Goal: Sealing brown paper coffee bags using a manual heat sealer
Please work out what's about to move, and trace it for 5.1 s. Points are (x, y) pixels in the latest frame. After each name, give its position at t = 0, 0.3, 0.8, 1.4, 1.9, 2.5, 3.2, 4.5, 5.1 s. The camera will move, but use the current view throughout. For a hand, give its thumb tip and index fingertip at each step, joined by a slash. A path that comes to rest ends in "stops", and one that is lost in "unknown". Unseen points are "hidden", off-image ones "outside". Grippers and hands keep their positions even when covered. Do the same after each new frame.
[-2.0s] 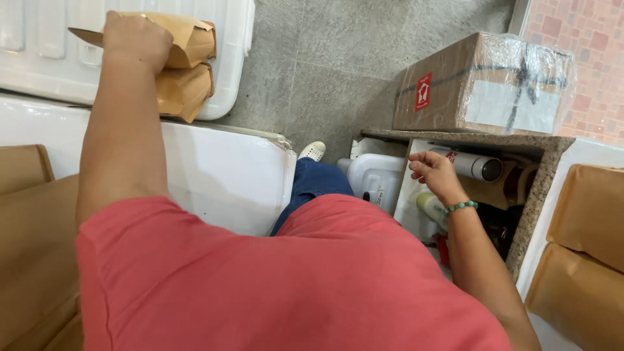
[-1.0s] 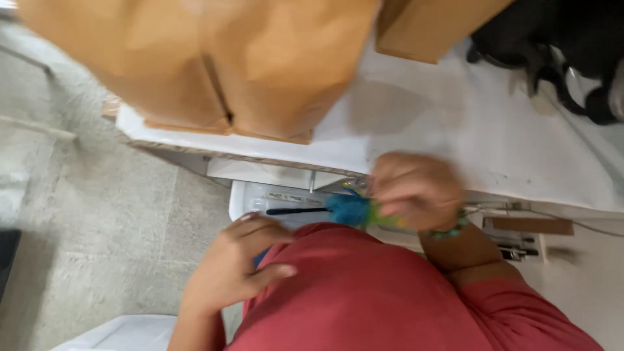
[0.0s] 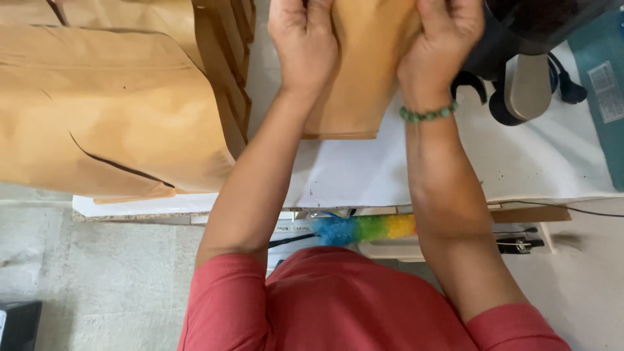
brown paper coffee bag: (363, 60) (378, 66) (377, 82) (369, 89) (387, 84) (379, 132) (371, 108) (352, 137) (351, 128)
left hand: outside (329, 85)/(334, 94) (371, 24)/(343, 48) (339, 32)/(315, 57) (361, 90)/(350, 66) (358, 107)/(324, 111) (356, 94)/(360, 81) (347, 103)/(341, 90) (331, 100)/(328, 100)
right hand: outside (430, 76)/(430, 91) (438, 13)/(448, 46) (436, 18)/(444, 44) (414, 104)/(432, 75) (418, 103)/(445, 90) (410, 72)/(492, 20) (376, 105)/(393, 84) (393, 92)/(401, 115)

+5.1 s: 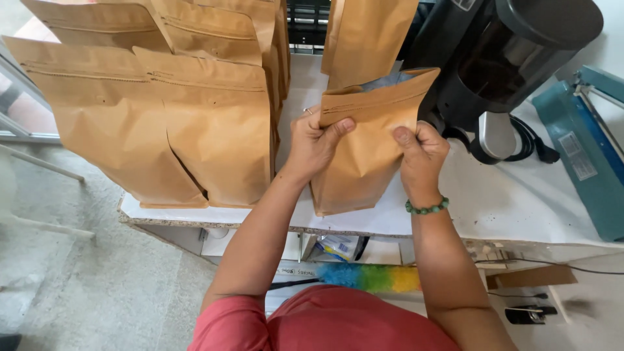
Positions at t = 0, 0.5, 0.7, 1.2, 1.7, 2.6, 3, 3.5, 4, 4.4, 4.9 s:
brown paper coffee bag: (365, 146) (367, 144) (366, 142) (361, 144) (361, 136) (440, 161) (481, 174) outside outside (573, 183) (570, 174)
left hand: (351, 122)/(349, 122) (369, 96)/(368, 83) (368, 108)/(367, 99) (346, 123)/(346, 122) (350, 106)/(354, 87) (379, 131)/(380, 142) (429, 142)/(409, 158) (609, 158)/(593, 168) outside (592, 145)/(588, 155) (596, 139)/(586, 142)
right hand: (397, 124)/(403, 144) (404, 95)/(411, 89) (395, 105)/(402, 89) (374, 115)/(381, 105) (381, 118)/(388, 97) (492, 146)/(488, 143) (541, 165)/(536, 150) outside outside outside (616, 180)/(621, 184)

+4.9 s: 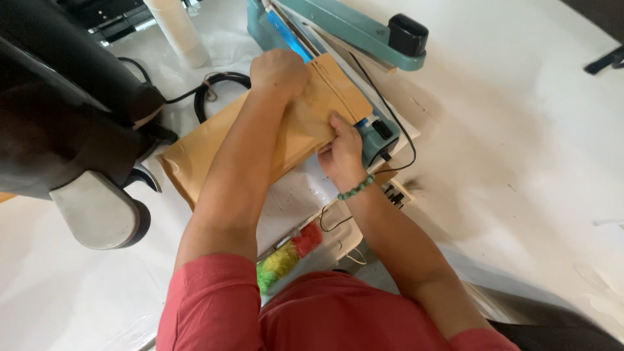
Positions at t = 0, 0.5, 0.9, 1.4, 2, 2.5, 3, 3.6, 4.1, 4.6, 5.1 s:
teal manual heat sealer with lever arm: (331, 55) (331, 55) (328, 50) (330, 60) (333, 65) (329, 65) (327, 67) stops
right hand: (330, 116)/(332, 122) (324, 168)/(320, 162) (398, 24)/(399, 25) (372, 53)/(397, 73) (367, 69)/(393, 89) (368, 63)/(389, 87) (367, 69)/(387, 91) (365, 78)/(387, 96) (362, 83)/(386, 101) (362, 85)/(383, 106) (364, 85)/(383, 106)

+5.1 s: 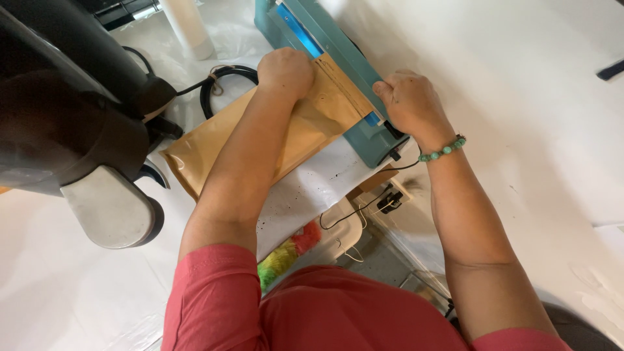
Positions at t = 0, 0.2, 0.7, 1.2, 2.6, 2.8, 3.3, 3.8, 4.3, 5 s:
brown paper coffee bag: (295, 123) (296, 123) (296, 124) (295, 121) (244, 167) (221, 179) (233, 195) (270, 143) (294, 152) (306, 136)
teal manual heat sealer with lever arm: (342, 67) (343, 67) (344, 69) (343, 66) (362, 52) stops
left hand: (293, 72)/(299, 78) (292, 75)/(297, 82) (293, 75)/(299, 80) (296, 73)/(298, 80) (188, 57)/(138, 108) (135, 70)/(92, 139) (162, 214)/(235, 156) (205, 63)/(220, 78) (259, 68)/(255, 88) (311, 75)/(318, 82)

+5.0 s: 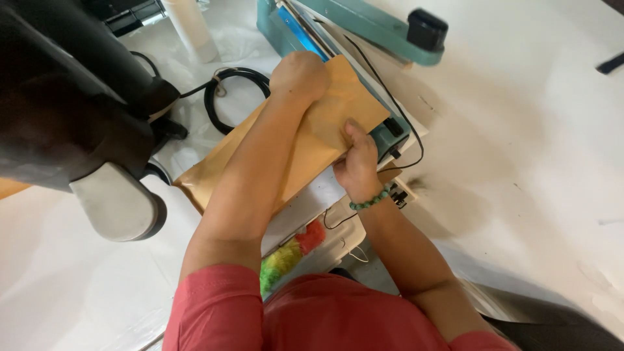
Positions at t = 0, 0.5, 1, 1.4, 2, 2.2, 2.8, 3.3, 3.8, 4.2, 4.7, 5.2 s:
brown paper coffee bag: (304, 137) (305, 122) (300, 125) (303, 123) (302, 124) (301, 123) (302, 124) stops
left hand: (308, 77)/(316, 84) (308, 65)/(311, 72) (304, 68)/(309, 74) (305, 70)/(311, 73) (304, 69)/(308, 73) (300, 71)/(306, 73) (303, 70)/(308, 73) (301, 73)/(308, 75) stops
right hand: (346, 123)/(341, 121) (339, 116)/(340, 126) (340, 150)/(337, 148) (402, 13)/(412, 27) (367, 69)/(399, 86) (366, 70)/(398, 90) (364, 80)/(388, 100) (367, 79)/(393, 99) (370, 78)/(395, 98) (370, 78)/(397, 96) (371, 77)/(396, 99) (387, 60)/(386, 74)

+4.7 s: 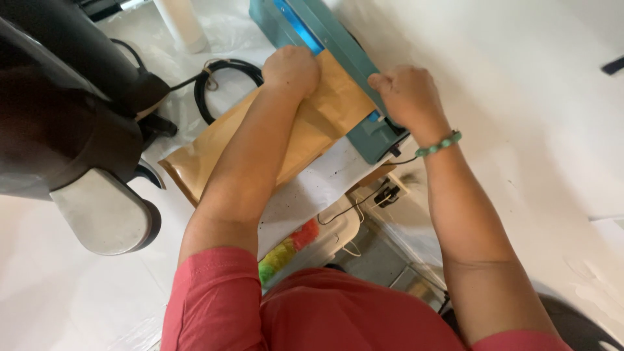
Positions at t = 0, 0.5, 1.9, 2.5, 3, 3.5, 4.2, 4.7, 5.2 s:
brown paper coffee bag: (298, 125) (299, 126) (219, 303) (192, 333) (198, 328) (257, 323) outside outside outside
teal manual heat sealer with lever arm: (340, 62) (345, 58) (204, 153) (204, 153) (204, 153) (204, 153) (204, 153) (204, 153) hidden
left hand: (301, 67)/(306, 71) (298, 73)/(303, 74) (126, 280)/(118, 290) outside (17, 342)/outside outside outside outside outside
right hand: (372, 75)/(398, 98) (391, 57)/(389, 72) (287, 236)/(305, 169) (241, 256)/(266, 172) (253, 218)/(264, 198) (315, 163)/(307, 176) unknown

